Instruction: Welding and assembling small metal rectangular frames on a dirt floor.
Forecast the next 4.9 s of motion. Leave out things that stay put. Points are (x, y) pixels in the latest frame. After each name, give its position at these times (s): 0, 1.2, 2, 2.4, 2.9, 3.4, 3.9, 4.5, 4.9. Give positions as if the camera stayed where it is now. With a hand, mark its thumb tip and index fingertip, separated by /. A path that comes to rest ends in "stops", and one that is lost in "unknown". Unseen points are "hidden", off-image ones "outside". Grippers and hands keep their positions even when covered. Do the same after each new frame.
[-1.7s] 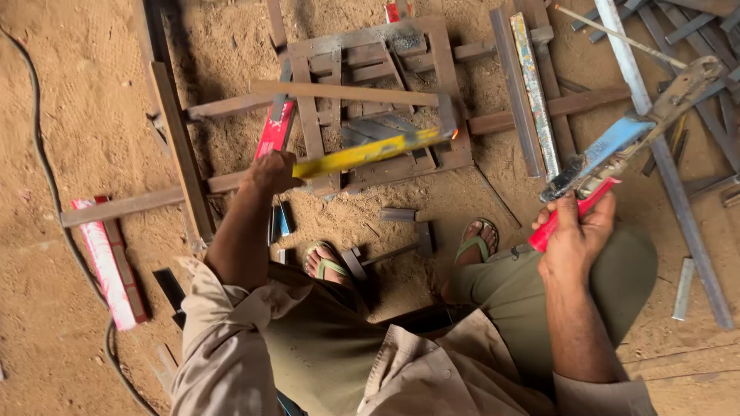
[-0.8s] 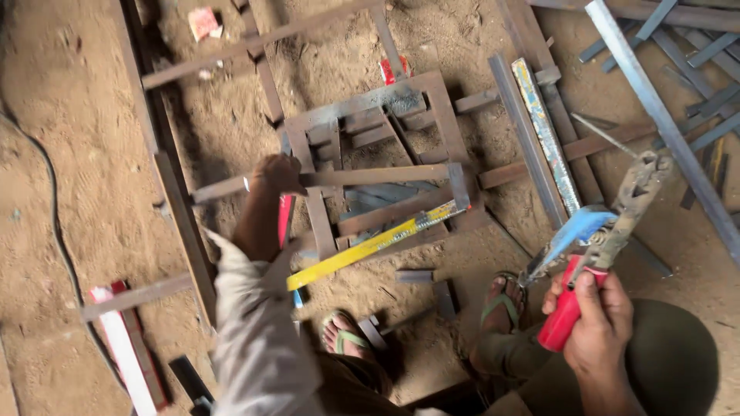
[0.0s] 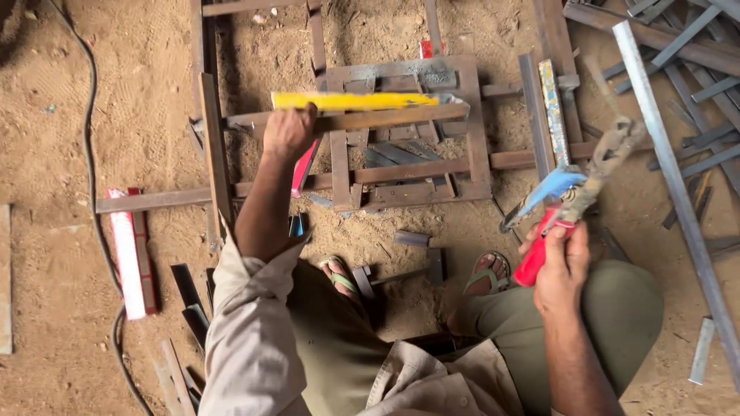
welded frame piece with yellow and brown bars: (370, 119) (357, 103) stops
red and blue welding electrode holder: (572, 206) (524, 158) (516, 163) (514, 164) stops
left hand: (311, 118)/(301, 113) (319, 127)/(293, 121) (317, 127)/(291, 121) (318, 129)/(292, 123) (317, 129)/(294, 122) (316, 131)/(292, 121) (316, 128)/(290, 120) (302, 132)/(292, 115) (300, 131)/(290, 114)
right hand: (560, 226)/(550, 216) (483, 187)/(504, 180) (480, 190)/(504, 185) (477, 192)/(502, 186) (477, 194)/(500, 189) (469, 200)/(499, 185) (472, 196)/(499, 186) stops

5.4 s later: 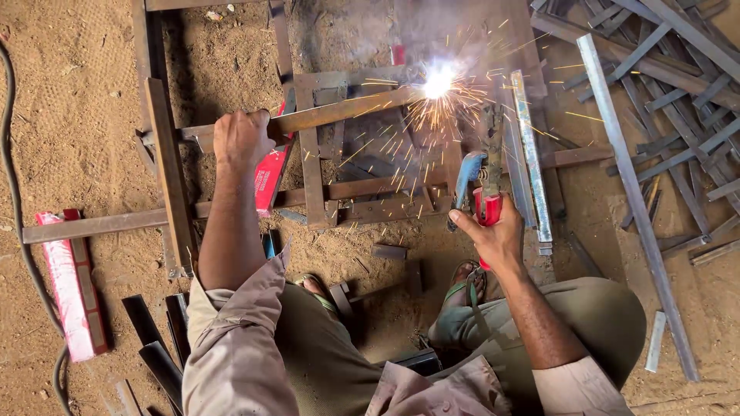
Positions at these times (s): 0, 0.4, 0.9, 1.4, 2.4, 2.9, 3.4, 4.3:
welded frame piece with yellow and brown bars: (324, 114) (324, 114) (325, 114) (323, 115) (326, 110) (322, 111) (356, 102) (391, 128)
red and blue welding electrode holder: (488, 185) (488, 185) (488, 185) (486, 185) (548, 161) (584, 154) (557, 188) (588, 187)
left hand: (273, 143)/(260, 123) (274, 145)/(261, 128) (275, 143)/(263, 123) (283, 148)/(260, 126) (286, 133)/(257, 127) (280, 138)/(255, 128) (300, 113)/(281, 118) (339, 154)/(315, 134)
right hand: (454, 213)/(477, 203) (454, 214)/(477, 203) (454, 214)/(477, 198) (452, 215)/(476, 202) (503, 184)/(520, 177) (562, 173)/(545, 178) (578, 187)/(548, 196) (586, 199)/(572, 193)

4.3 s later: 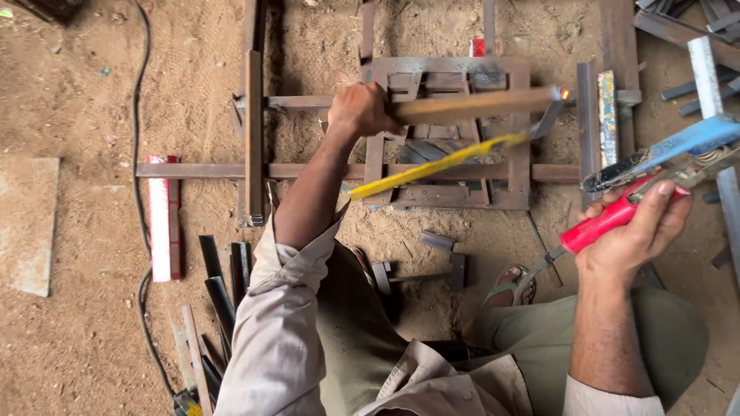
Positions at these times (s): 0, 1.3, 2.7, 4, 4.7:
welded frame piece with yellow and brown bars: (457, 109) (424, 87) stops
red and blue welding electrode holder: (671, 179) (635, 141) (499, 202) (489, 192) (483, 192)
left hand: (401, 129)/(381, 108) (396, 122)/(368, 88) (442, 179)/(426, 138) (430, 187)/(411, 145) (428, 186)/(412, 146)
right hand: (665, 191)/(650, 186) (601, 161)/(606, 158) (495, 217)/(503, 214) (485, 200)/(491, 213) (481, 204)/(489, 212)

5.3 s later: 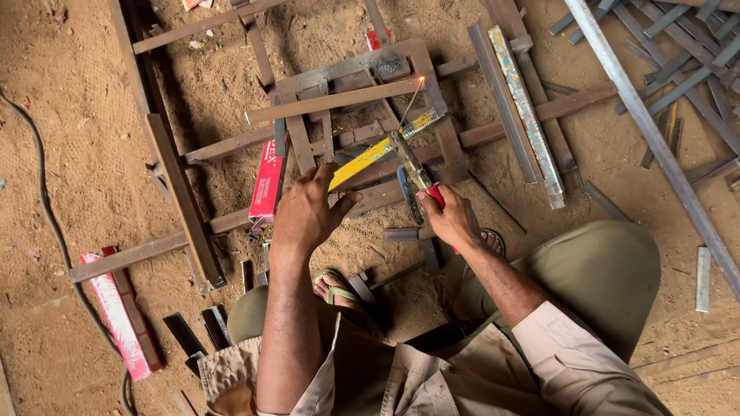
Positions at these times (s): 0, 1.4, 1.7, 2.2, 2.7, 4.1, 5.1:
red and blue welding electrode holder: (421, 183) (422, 182) (421, 182) (421, 183) (423, 182) (442, 210) (444, 208)
right hand: (423, 195)/(427, 196) (422, 194)/(432, 202) (422, 196)/(430, 201) (421, 195)/(431, 204) (422, 196)/(433, 204) (452, 224)/(463, 215) (449, 219)/(454, 218)

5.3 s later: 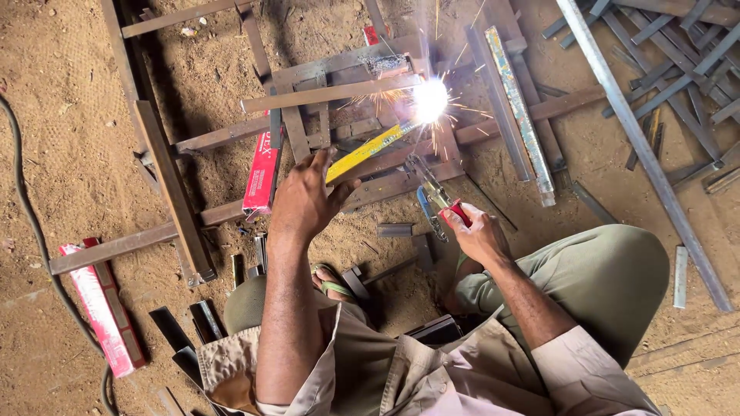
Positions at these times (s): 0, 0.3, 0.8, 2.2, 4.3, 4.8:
left hand: (358, 182)/(332, 151) (357, 183)/(330, 151) (358, 182)/(331, 152) (359, 183)/(334, 151) (351, 231)/(321, 213) (269, 328)/(255, 316)

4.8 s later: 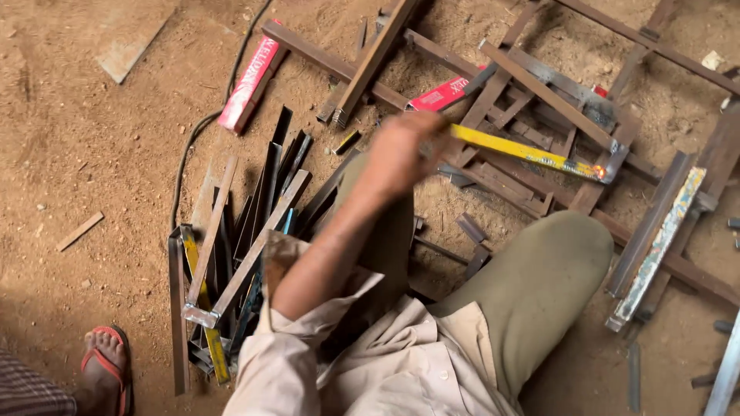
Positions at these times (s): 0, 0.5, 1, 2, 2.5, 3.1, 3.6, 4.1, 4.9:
welded frame piece with yellow and brown bars: (549, 98) (549, 98) (540, 82) (529, 80) (342, 95) (216, 197) (210, 194) stops
left hand: (449, 140)/(450, 124) (473, 67)/(461, 60) (442, 128)/(455, 109) (459, 132)/(463, 131) (329, 197)/(314, 190) (272, 258)/(252, 261) (174, 88)/(99, 19) (363, 151)/(347, 131) (350, 97)/(336, 92)

